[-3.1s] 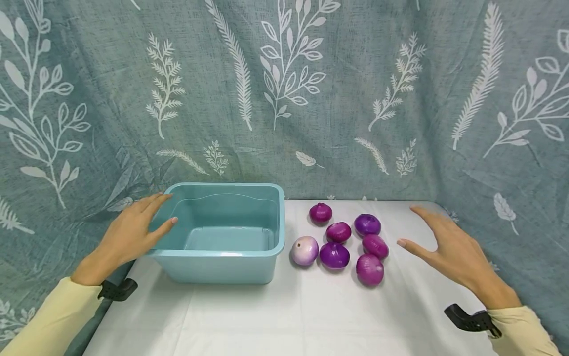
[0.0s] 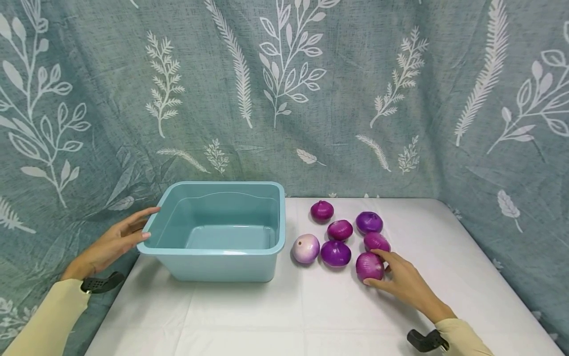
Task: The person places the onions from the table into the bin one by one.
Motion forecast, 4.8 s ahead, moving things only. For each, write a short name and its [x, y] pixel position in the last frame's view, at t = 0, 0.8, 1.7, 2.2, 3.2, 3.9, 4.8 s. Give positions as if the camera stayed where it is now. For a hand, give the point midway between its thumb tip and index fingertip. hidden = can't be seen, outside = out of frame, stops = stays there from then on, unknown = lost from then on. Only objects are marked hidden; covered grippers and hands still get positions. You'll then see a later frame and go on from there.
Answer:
round magenta onion: [370, 267] [372, 254] [357, 238] [344, 232] [313, 219] [297, 211] [270, 219]
right hand: [372, 262] [374, 251] [362, 235] [348, 229] [318, 216] [302, 209] [278, 216]

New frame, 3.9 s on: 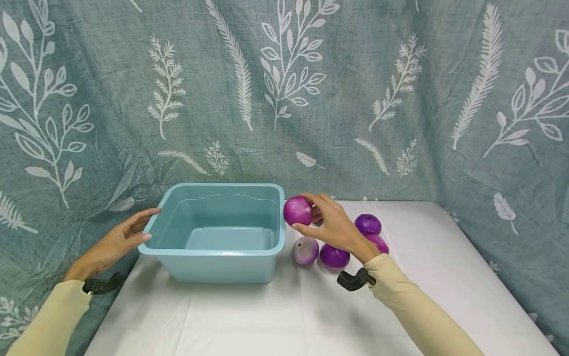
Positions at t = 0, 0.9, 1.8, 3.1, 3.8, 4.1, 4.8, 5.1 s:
round magenta onion: [298, 212] [271, 219] [256, 244] stops
right hand: [302, 211] [279, 217] [309, 223] [379, 246] stops

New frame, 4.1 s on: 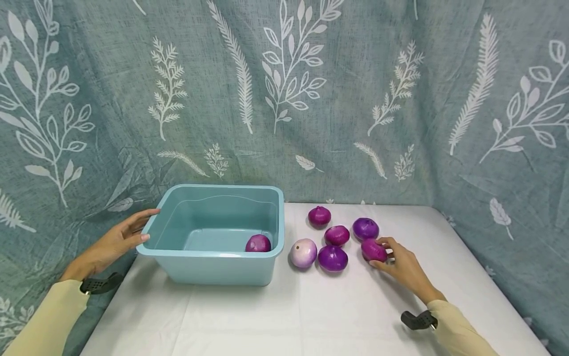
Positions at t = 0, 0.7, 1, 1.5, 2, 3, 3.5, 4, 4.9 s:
oval magenta onion: [373, 250] [374, 252] [374, 252] [374, 246] [365, 235] [339, 223] [317, 215] [293, 213] [268, 220]
right hand: [377, 249] [377, 247] [376, 248] [376, 242] [368, 234] [342, 222] [322, 215] [298, 213] [278, 217]

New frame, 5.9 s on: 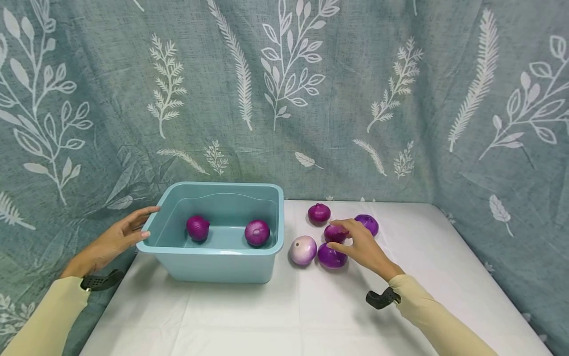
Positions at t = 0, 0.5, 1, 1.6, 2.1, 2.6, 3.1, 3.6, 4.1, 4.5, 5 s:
large dark purple onion: [332, 256] [332, 256] [332, 255] [335, 252] [335, 236] [326, 224] [307, 215] [291, 210] [279, 210] [267, 216] [260, 246]
right hand: [334, 233] [339, 246] [337, 251] [340, 248] [340, 234] [332, 222] [314, 213] [299, 210] [286, 210] [277, 215] [283, 218]

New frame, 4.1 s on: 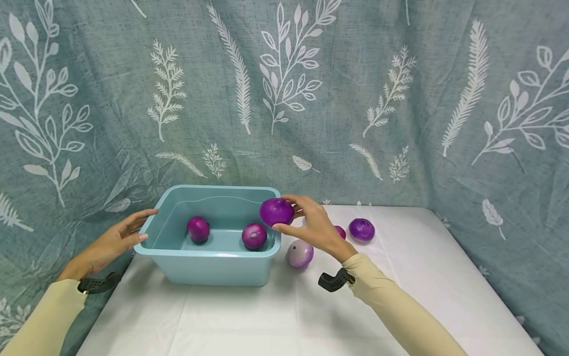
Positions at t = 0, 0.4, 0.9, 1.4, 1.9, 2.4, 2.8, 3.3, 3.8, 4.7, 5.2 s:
large dark purple onion: [276, 213] [265, 219] [258, 249] stops
violet onion with pale underside: [362, 229] [362, 229] [362, 229] [362, 229] [362, 229] [362, 229] [362, 229] [361, 228] [364, 226] [349, 218] [335, 214]
right hand: [284, 212] [275, 217] [280, 220] [316, 215] [349, 217] [366, 222] [367, 224] [365, 225] [368, 223] [352, 216] [338, 212]

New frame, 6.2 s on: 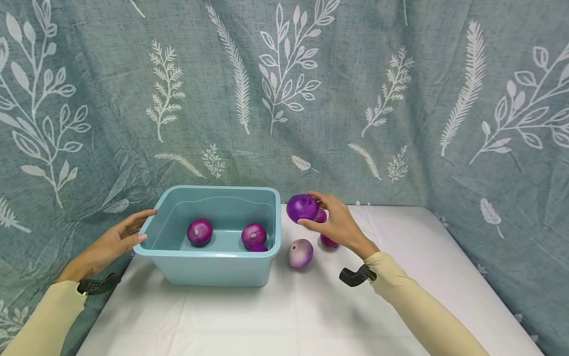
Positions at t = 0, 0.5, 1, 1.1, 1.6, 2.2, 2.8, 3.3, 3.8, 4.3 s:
violet onion with pale underside: [302, 209] [284, 211] [271, 218] [267, 220] [186, 247] stops
small dark magenta onion: [328, 241] [328, 241] [328, 241] [328, 241] [328, 241] [328, 241] [333, 236] [335, 235] stops
right hand: [308, 207] [291, 209] [279, 216] [277, 217] [299, 214] [333, 223] [335, 230] stops

